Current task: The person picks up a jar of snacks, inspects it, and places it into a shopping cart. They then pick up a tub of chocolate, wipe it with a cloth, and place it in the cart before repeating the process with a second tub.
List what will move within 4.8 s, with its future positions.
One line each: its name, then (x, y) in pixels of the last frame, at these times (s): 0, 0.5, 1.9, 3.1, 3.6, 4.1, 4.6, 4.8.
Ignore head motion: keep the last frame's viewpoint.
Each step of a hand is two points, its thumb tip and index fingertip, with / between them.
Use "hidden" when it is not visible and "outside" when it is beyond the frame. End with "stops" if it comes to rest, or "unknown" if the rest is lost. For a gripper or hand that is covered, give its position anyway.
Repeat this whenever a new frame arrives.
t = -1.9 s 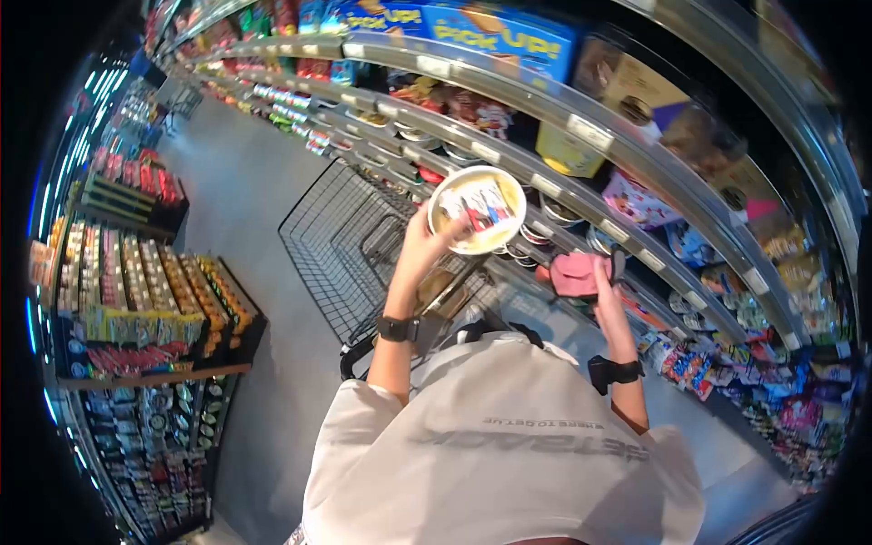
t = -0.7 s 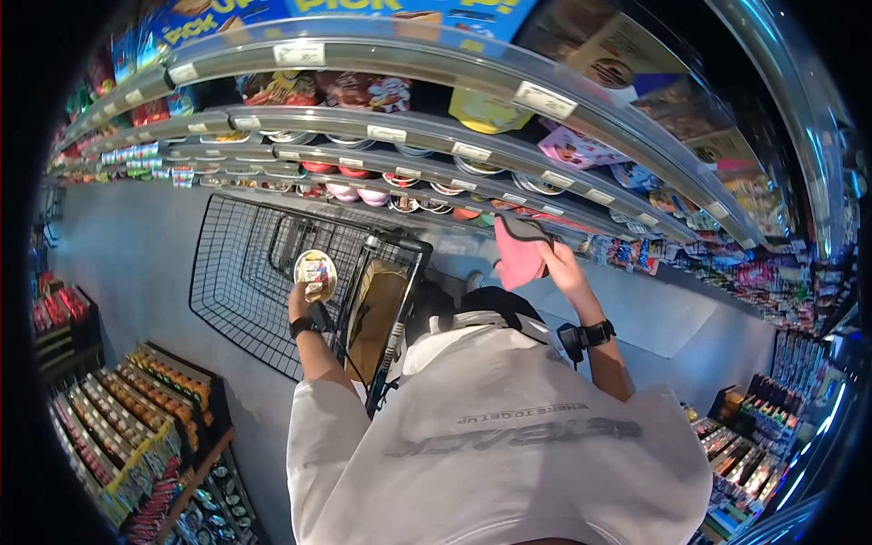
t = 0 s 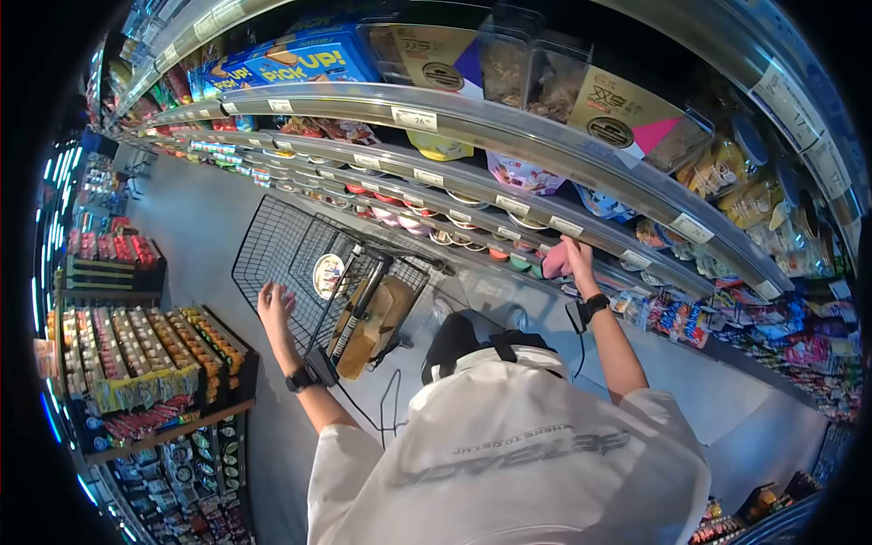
pink and white Dove chocolate tub: hidden (538, 225) (376, 253) (321, 263) (322, 263) (346, 265) (490, 326) (491, 321)
pink cloth with black trim: (557, 259) (544, 251) (515, 325) (524, 313) (515, 303) (514, 288) (526, 283) (532, 280)
left hand: (275, 283)/(272, 281) (317, 306)/(314, 297) (339, 258)/(378, 248) (284, 271)/(321, 255) (284, 271)/(320, 255) (323, 275)/(344, 257) (472, 385)/(467, 292) (466, 380)/(464, 291)
right hand: (564, 232)/(561, 234) (556, 223)/(552, 222) (517, 315)/(518, 309) (535, 288)/(531, 283) (520, 294)/(519, 280) (529, 280)/(525, 269) (510, 318)/(483, 291) (526, 300)/(501, 284)

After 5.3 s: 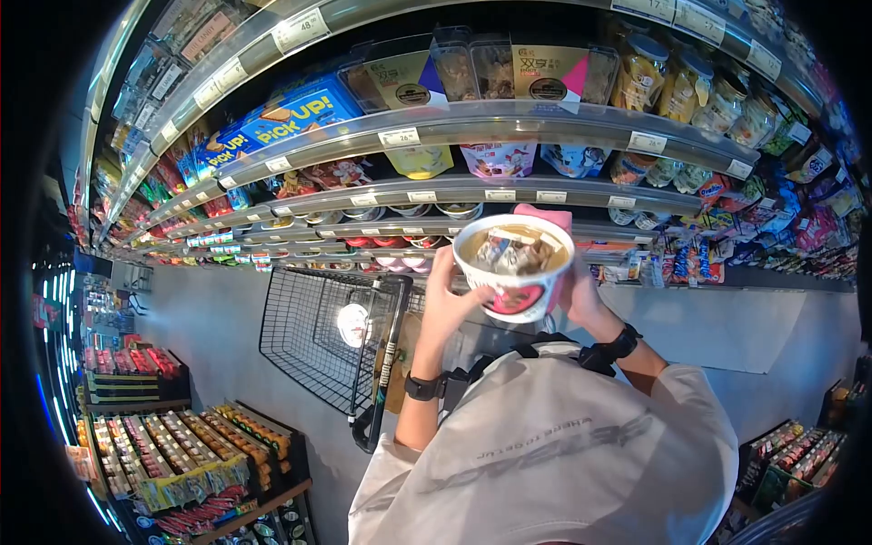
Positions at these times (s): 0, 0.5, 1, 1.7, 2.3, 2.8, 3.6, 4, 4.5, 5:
pink and white Dove chocolate tub: (514, 264) (502, 273) (506, 258) (504, 265) (512, 254) (474, 258) (474, 251) (483, 252) (458, 255) (504, 236)
pink cloth with black trim: (548, 221) (535, 225) (533, 220) (529, 215) (551, 213) (523, 262) (519, 266) (527, 225) (505, 234) (523, 241)
left hand: (495, 293)/(463, 239) (498, 319)/(461, 230) (528, 304)/(475, 236) (517, 311)/(460, 235) (533, 312)/(468, 229) (503, 304)/(440, 228) (498, 296)/(445, 225) (507, 299)/(451, 225) (491, 298)/(440, 223) (521, 296)/(439, 218)
right hand: (569, 241)/(537, 231) (550, 229)/(502, 229) (552, 222)/(516, 222) (565, 219)/(512, 228) (567, 218)/(527, 211) (542, 290)/(511, 267) (535, 272)/(503, 266) (540, 224)/(520, 219) (512, 240)/(495, 219) (550, 216)/(521, 211)

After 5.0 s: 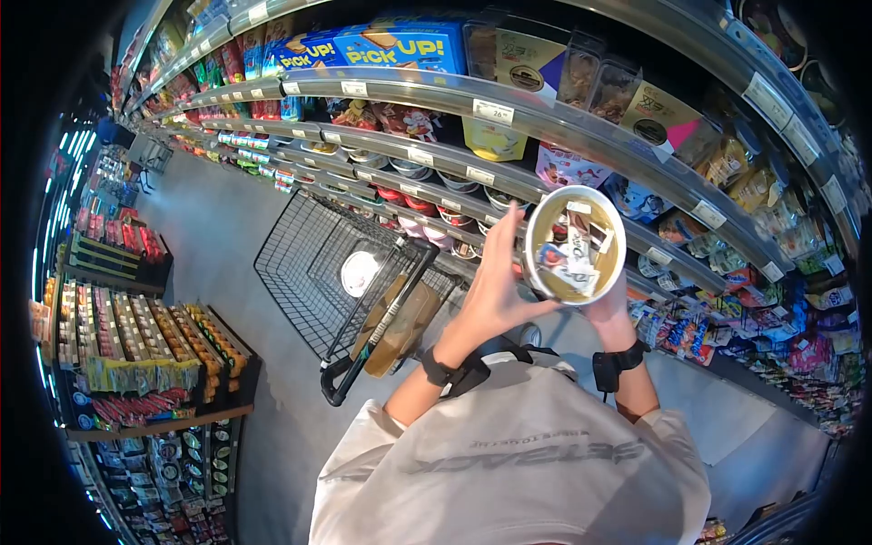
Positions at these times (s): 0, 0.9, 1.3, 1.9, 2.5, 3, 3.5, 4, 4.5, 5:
pink and white Dove chocolate tub: (574, 247) (480, 243) (352, 246) (346, 263) (350, 272) stops
brown and white Dove chocolate tub: hidden hidden hidden (500, 195) (500, 195) (503, 198) (498, 254) (434, 276) (433, 283) (457, 273)
pink cloth with black trim: (576, 257) (584, 273) (554, 275) (521, 273) (539, 227) (530, 224) (534, 290) (501, 280) (475, 253) (491, 234)
left hand: (564, 308)/(522, 204) (487, 269)/(457, 235) (365, 243)/(340, 240) (361, 269)/(350, 261) (345, 339)/(350, 301) (460, 425)/(432, 396) (426, 319)/(407, 296) (411, 280)/(425, 270) (404, 284)/(416, 268) (452, 290)/(427, 258)
right hand: (604, 243)/(579, 228) (599, 259)/(590, 253) (568, 262)/(559, 259) (531, 244)/(522, 249) (537, 201)/(532, 210) (527, 207)/(520, 213) (528, 258)/(520, 256) (510, 256)/(502, 256) (482, 256)/(458, 259) (479, 247)/(467, 238)

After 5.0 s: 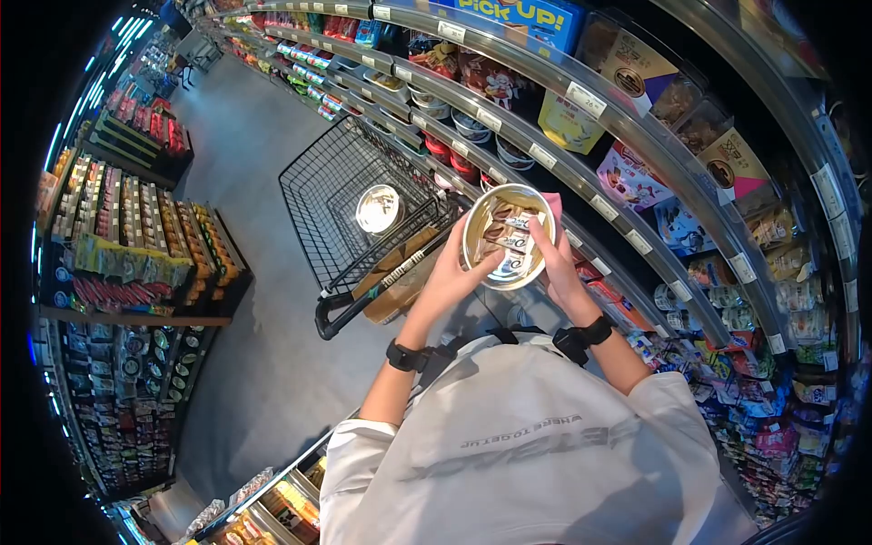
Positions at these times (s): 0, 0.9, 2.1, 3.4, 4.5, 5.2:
brown and white Dove chocolate tub: (508, 237) (501, 237) (502, 229) (513, 264) (506, 259) (511, 270)
pink cloth with black trim: (552, 211) (524, 233) (554, 216) (557, 220) (565, 236) (558, 237)
left hand: (501, 252)/(481, 214) (494, 235)/(475, 211) (469, 222)/(465, 211) (500, 270)/(497, 207) (488, 260)/(483, 211) (497, 278)/(496, 215)
right hand: (538, 219)/(525, 207) (513, 257)/(508, 218) (547, 232)/(539, 214) (550, 242)/(554, 212) (564, 231)/(565, 235) (549, 246)/(550, 230)

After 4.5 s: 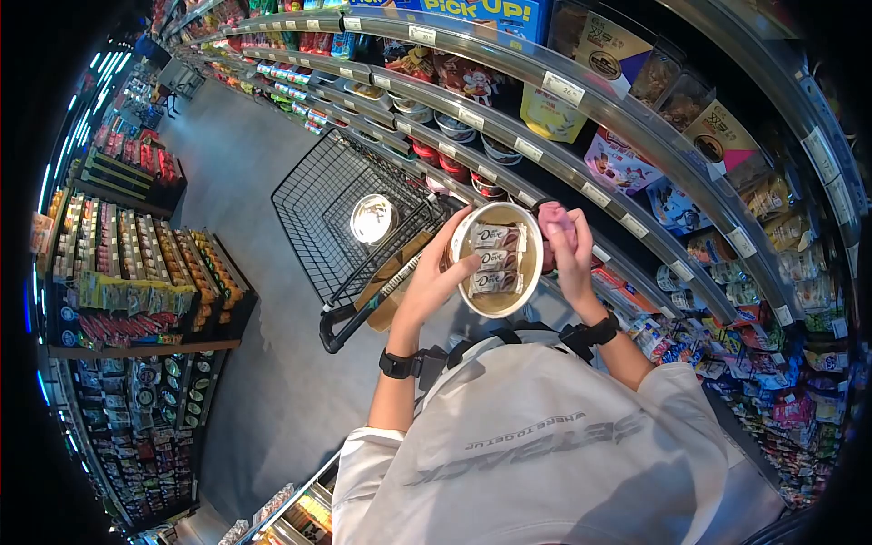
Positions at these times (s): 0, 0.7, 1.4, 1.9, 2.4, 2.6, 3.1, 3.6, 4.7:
brown and white Dove chocolate tub: (496, 259) (502, 270) (490, 264) (489, 245) (465, 234) (452, 232) (445, 235) (447, 237) (545, 248)
pink cloth with black trim: (555, 229) (547, 231) (551, 227) (547, 226) (534, 249) (502, 292) (545, 232) (540, 233) (559, 200)
left hand: (477, 261)/(469, 213) (488, 278)/(482, 216) (460, 267)/(463, 224) (464, 240)/(472, 237) (432, 237)/(462, 227) (429, 231)/(462, 225) (424, 236)/(460, 228) (425, 236)/(466, 231) (545, 227)/(535, 222)
right hand: (553, 224)/(555, 228) (538, 241)/(538, 225) (564, 226)/(549, 209) (541, 235)/(532, 221) (513, 278)/(520, 238) (506, 307)/(496, 277) (549, 239)/(547, 223) (544, 237)/(540, 216) (570, 204)/(546, 204)

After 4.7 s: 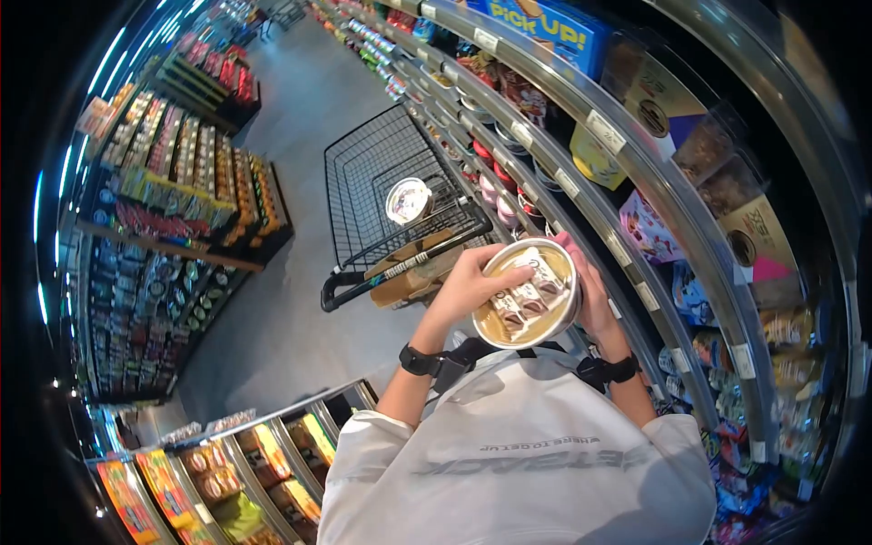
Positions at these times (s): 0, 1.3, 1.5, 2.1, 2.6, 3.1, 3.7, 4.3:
brown and white Dove chocolate tub: (526, 293) (357, 192) (370, 212) (382, 230) stops
Dove tub with red-wrapped chocolates: hidden hidden hidden hidden hidden (545, 176) (549, 209) (451, 304)
pink cloth with black trim: (567, 248) (489, 213) (490, 218) (543, 245) (561, 214) (561, 209) (550, 260) (474, 359)
left hand: (530, 273)/(527, 263) (348, 188)/(346, 195) (359, 211)/(353, 217) (373, 233)/(376, 235) (325, 189)/(330, 191) (329, 247)/(333, 247) (379, 233)/(388, 230) (432, 305)/(430, 277)
right hand: (575, 256)/(553, 247) (504, 202)/(491, 200) (506, 207)/(496, 205) (544, 234)/(547, 230) (569, 191)/(567, 197) (566, 195)/(559, 197) (562, 235)/(559, 241) (474, 334)/(476, 322)

